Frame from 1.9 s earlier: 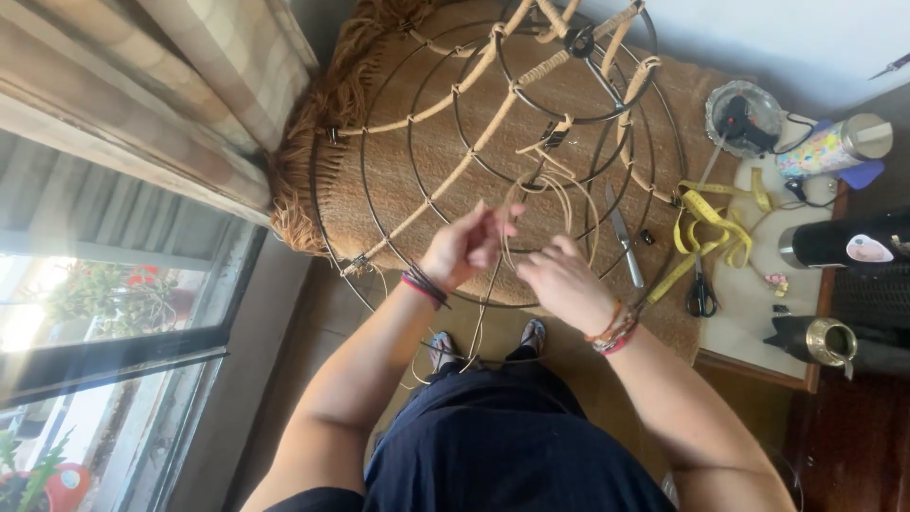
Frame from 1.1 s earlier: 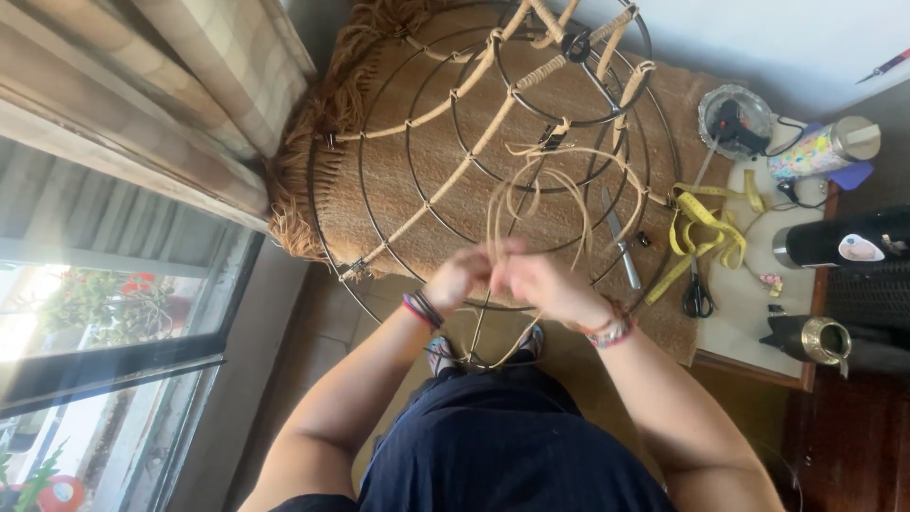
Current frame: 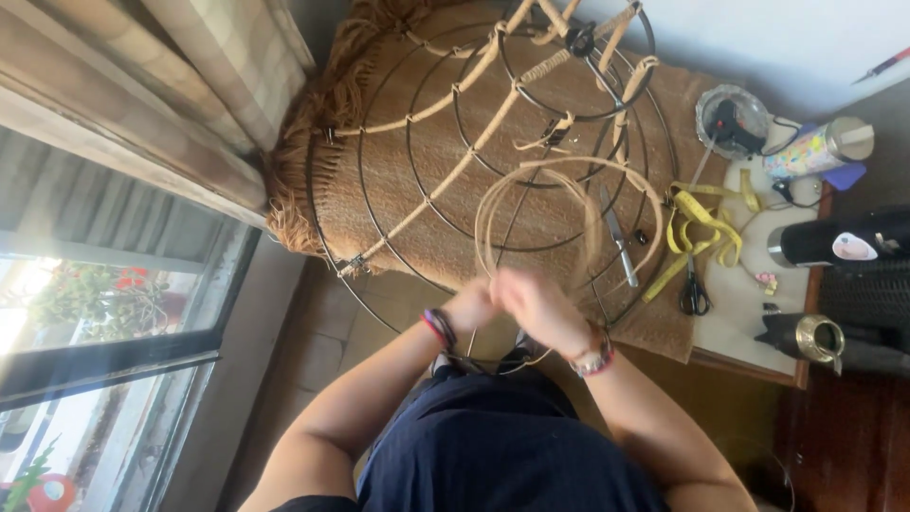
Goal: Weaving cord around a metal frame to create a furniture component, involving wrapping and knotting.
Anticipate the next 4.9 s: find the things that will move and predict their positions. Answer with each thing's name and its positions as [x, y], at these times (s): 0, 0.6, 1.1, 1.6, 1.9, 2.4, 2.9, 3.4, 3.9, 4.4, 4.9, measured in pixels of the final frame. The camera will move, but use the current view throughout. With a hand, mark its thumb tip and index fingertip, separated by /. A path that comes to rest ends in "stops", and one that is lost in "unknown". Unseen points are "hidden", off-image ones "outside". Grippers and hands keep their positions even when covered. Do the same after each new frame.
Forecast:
long tan weaving cord: [498, 245] [513, 242] [501, 239] [512, 239] [541, 240] [489, 238] [492, 232] [491, 242] [496, 217] [525, 236] [534, 246]
left hand: [517, 297]/[513, 298] [528, 343]/[540, 338] [496, 202]/[515, 203] [494, 279]/[525, 248] [487, 251]/[496, 262] [476, 227]/[508, 213] [476, 230]/[512, 234] [438, 199]/[500, 216] [479, 237]/[506, 241] [509, 335]/[512, 352] [506, 319]/[515, 319]
right hand: [495, 289]/[494, 295] [515, 260]/[500, 254] [502, 306]/[512, 313] [499, 286]/[493, 281] [518, 312]/[521, 314] [502, 339]/[501, 348] [513, 326]/[523, 333] [513, 342]/[514, 346] [511, 312]/[507, 311] [526, 265]/[498, 254] [530, 269]/[510, 286]

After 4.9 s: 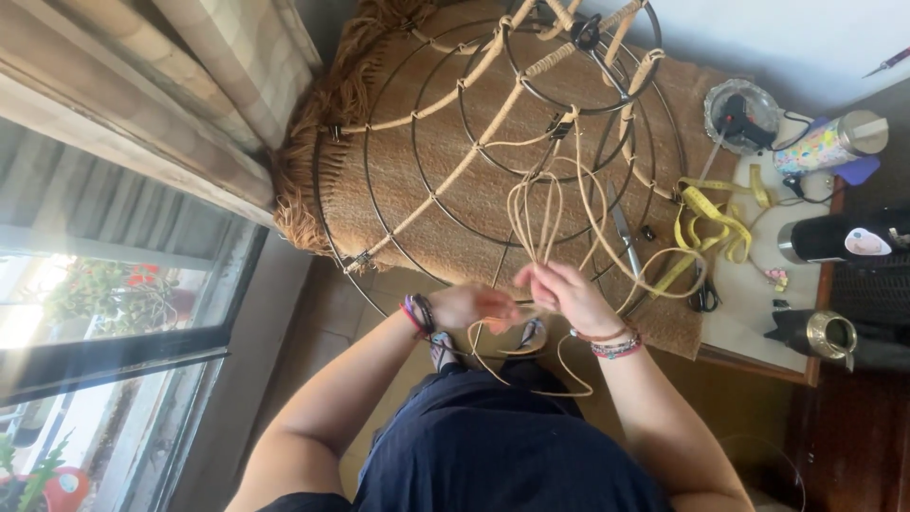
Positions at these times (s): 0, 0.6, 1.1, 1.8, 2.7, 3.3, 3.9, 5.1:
long tan weaving cord: [540, 242] [531, 240] [533, 239] [552, 270] [532, 242] [550, 268] [548, 258] [525, 266]
left hand: [512, 316]/[521, 315] [520, 333]/[528, 337] [503, 335]/[521, 328] [491, 245]/[517, 246] [528, 236]/[517, 265] [499, 204]/[518, 197] [527, 257]/[545, 275] [499, 255]/[530, 258]
right hand: [537, 266]/[516, 282] [540, 265]/[522, 262] [518, 285]/[497, 251] [522, 317]/[527, 328] [527, 265]/[531, 239] [561, 280]/[570, 305] [569, 275]/[562, 253] [519, 335]/[513, 347]

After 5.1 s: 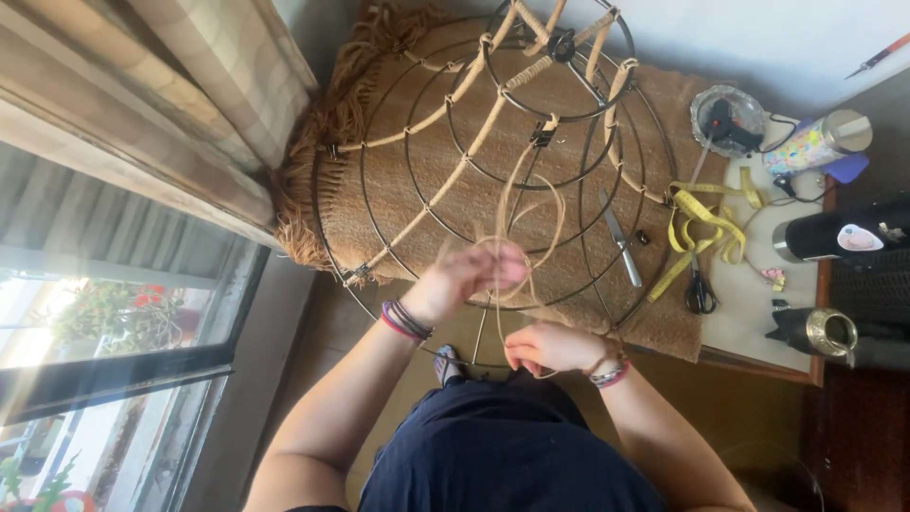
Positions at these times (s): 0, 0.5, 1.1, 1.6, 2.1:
long tan weaving cord: [515, 270] [528, 256] [516, 258] [480, 302] [485, 296]
left hand: [489, 260]/[519, 263] [479, 275]/[508, 249] [487, 330]/[478, 339] [467, 316]/[468, 308] [505, 192]/[500, 154]
right hand: [513, 340]/[508, 351] [505, 316]/[503, 336] [545, 268]/[509, 283] [534, 260]/[499, 267] [565, 177]/[571, 144]

